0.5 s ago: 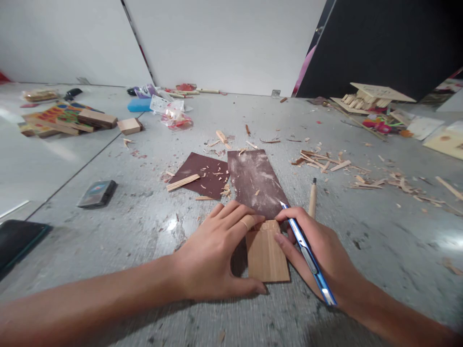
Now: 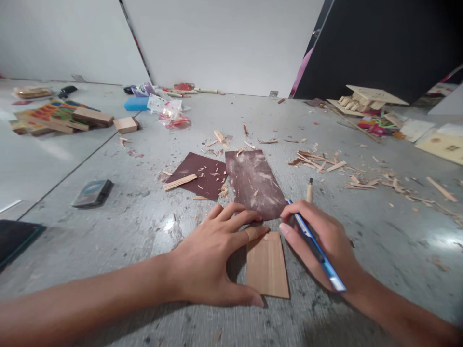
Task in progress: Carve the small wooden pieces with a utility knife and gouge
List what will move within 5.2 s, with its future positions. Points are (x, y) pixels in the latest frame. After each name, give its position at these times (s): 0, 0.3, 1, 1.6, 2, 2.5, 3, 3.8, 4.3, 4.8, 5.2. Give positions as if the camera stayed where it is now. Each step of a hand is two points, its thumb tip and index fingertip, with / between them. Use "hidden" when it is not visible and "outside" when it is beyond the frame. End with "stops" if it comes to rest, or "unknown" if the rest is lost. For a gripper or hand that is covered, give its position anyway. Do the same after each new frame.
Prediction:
blue utility knife: (315, 247) (363, 249) (339, 250) (331, 201) (332, 195) (326, 193) (329, 197) stops
wooden-handled carving gouge: (310, 193) (310, 193) (310, 193) (310, 193) (310, 193) (310, 193) (312, 196) hidden (303, 236) (308, 269) (311, 269)
left hand: (264, 306)/(273, 230) (264, 310)/(266, 234) (270, 308)/(258, 246) (273, 305)/(257, 244) (272, 310)/(260, 243) (268, 300)/(259, 244) (272, 302)/(260, 244) (266, 305)/(266, 249) (273, 309)/(256, 254) (279, 310)/(252, 251) (281, 313)/(257, 251)
right hand: (285, 225)/(284, 227) (321, 215)/(295, 220) (293, 220)/(285, 237) (309, 194)/(308, 188) (341, 186)/(326, 180) (325, 185)/(319, 179) (313, 201)/(298, 191) (313, 230)/(295, 251) (275, 236)/(272, 254) (283, 245)/(279, 267) (276, 242)/(275, 262)

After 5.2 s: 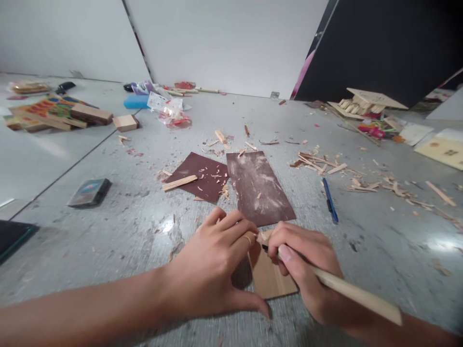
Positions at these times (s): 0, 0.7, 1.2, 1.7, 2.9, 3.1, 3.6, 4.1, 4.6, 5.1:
wooden-handled carving gouge: (329, 280) (331, 278) (329, 278) (328, 280) (327, 281) (325, 280) (324, 280) (323, 281) (270, 241) (270, 241)
left hand: (285, 320)/(259, 255) (287, 320)/(264, 253) (285, 327)/(259, 256) (283, 317)/(257, 257) (293, 340)/(260, 258) (293, 336)/(259, 259) (294, 338)/(259, 260) (293, 338)/(257, 262) (290, 342)/(257, 259) (284, 322)/(253, 262)
right hand: (280, 246)/(279, 267) (280, 238)/(271, 252) (277, 237)/(271, 253) (277, 237)/(269, 247) (277, 239)/(269, 247) (276, 238)/(269, 246) (274, 237)/(268, 246) (274, 242)/(268, 248) (313, 196)/(301, 180) (369, 186)/(370, 179)

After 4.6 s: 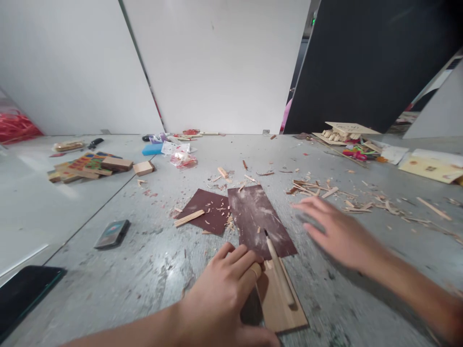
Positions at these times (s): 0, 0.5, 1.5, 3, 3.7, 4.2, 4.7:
wooden-handled carving gouge: (245, 165) (245, 165) (245, 165) (245, 165) (245, 165) (245, 165) (236, 160)
square dark brown sandpaper: (205, 211) (205, 211) (207, 209) (203, 204) (198, 204) stops
left hand: outside/(264, 290) outside/(261, 293) (190, 218)/(202, 217) (213, 213)/(208, 217) (217, 217)/(215, 210) (240, 267)/(249, 247) (248, 270)/(250, 255)
right hand: (310, 221)/(297, 206) (363, 207)/(364, 200) (332, 211)/(323, 209) (332, 212)/(329, 215) (336, 210)/(332, 214) (253, 168)/(252, 162) (234, 163)/(233, 157)

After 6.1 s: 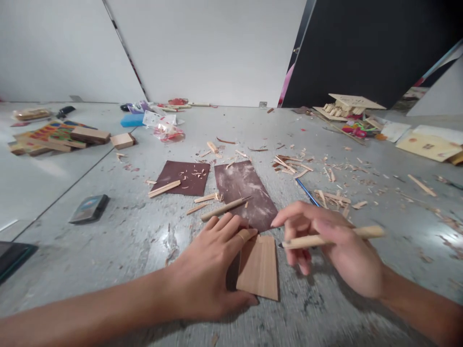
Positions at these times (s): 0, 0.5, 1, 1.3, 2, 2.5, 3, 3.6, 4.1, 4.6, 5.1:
wooden-handled carving gouge: (331, 237) (278, 225) (274, 228) (272, 229) (271, 232) (270, 235) (272, 241) (268, 241) stops
left hand: (256, 304)/(259, 236) (254, 296)/(250, 252) (264, 297)/(244, 247) (262, 288)/(243, 246) (257, 289)/(245, 247) (242, 280)/(253, 245) (240, 278)/(257, 244) (243, 281)/(258, 250) (244, 280)/(259, 250) (245, 279)/(257, 253) (246, 281)/(259, 249)
right hand: (302, 220)/(282, 237) (255, 230)/(254, 255) (258, 229)/(254, 249) (260, 235)/(258, 253) (261, 241)/(266, 261) (260, 246)/(266, 265) (258, 253)/(270, 268) (255, 252)/(273, 267) (254, 251)/(273, 263) (252, 248)/(267, 267) (252, 245)/(263, 265)

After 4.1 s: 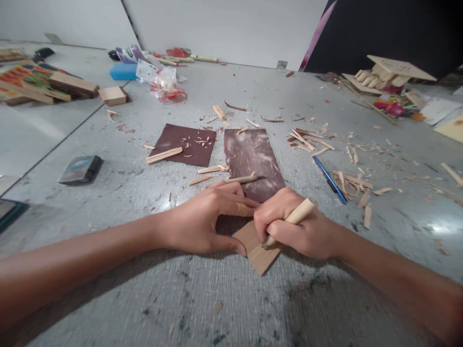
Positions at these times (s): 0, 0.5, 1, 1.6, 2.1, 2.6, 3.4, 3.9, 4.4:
small flat wooden board: (260, 243) (261, 242) (261, 242) (261, 242) (262, 238) (265, 234) (270, 235) (269, 236) (268, 230)
wooden-handled carving gouge: (242, 179) (242, 179) (242, 179) (242, 179) (242, 179) (242, 179) (242, 179) (242, 179) (226, 176)
left hand: (252, 257)/(271, 229) (253, 257)/(268, 232) (255, 259)/(271, 228) (256, 261)/(262, 231) (260, 259)/(263, 220) (251, 253)/(254, 223) (261, 250)/(258, 211) (250, 236)/(277, 197) (255, 237)/(266, 207)
right hand: (266, 230)/(287, 245) (265, 227)/(280, 248) (264, 224)/(276, 245) (261, 217)/(265, 240) (264, 215)/(272, 237) (263, 215)/(270, 237) (268, 212)/(272, 236) stops

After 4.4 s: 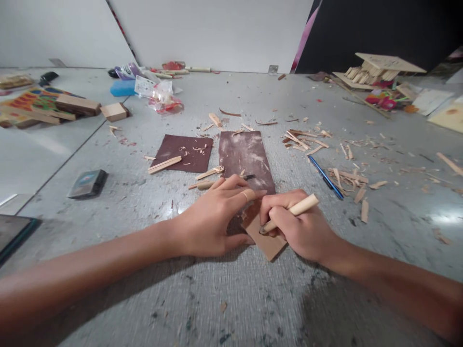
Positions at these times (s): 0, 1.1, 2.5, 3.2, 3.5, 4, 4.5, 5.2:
small flat wooden board: (266, 230) (264, 232) (264, 242) (262, 241) (260, 242) (259, 236) (264, 239) (267, 240)
wooden-handled carving gouge: (289, 215) (286, 214) (309, 206) (295, 217) stops
left hand: (254, 237)/(263, 208) (258, 241)/(254, 221) (274, 278)/(254, 226) (257, 271)/(253, 233) (248, 260)/(264, 216) (244, 255)/(260, 213) (252, 262)/(251, 235) (248, 260)/(250, 233)
right hand: (268, 212)/(272, 234) (265, 208)/(270, 231) (279, 204)/(270, 226) (268, 222)/(273, 242) (269, 226)/(279, 244) (268, 218)/(276, 238) (268, 221)/(279, 242) (267, 225)/(286, 242)

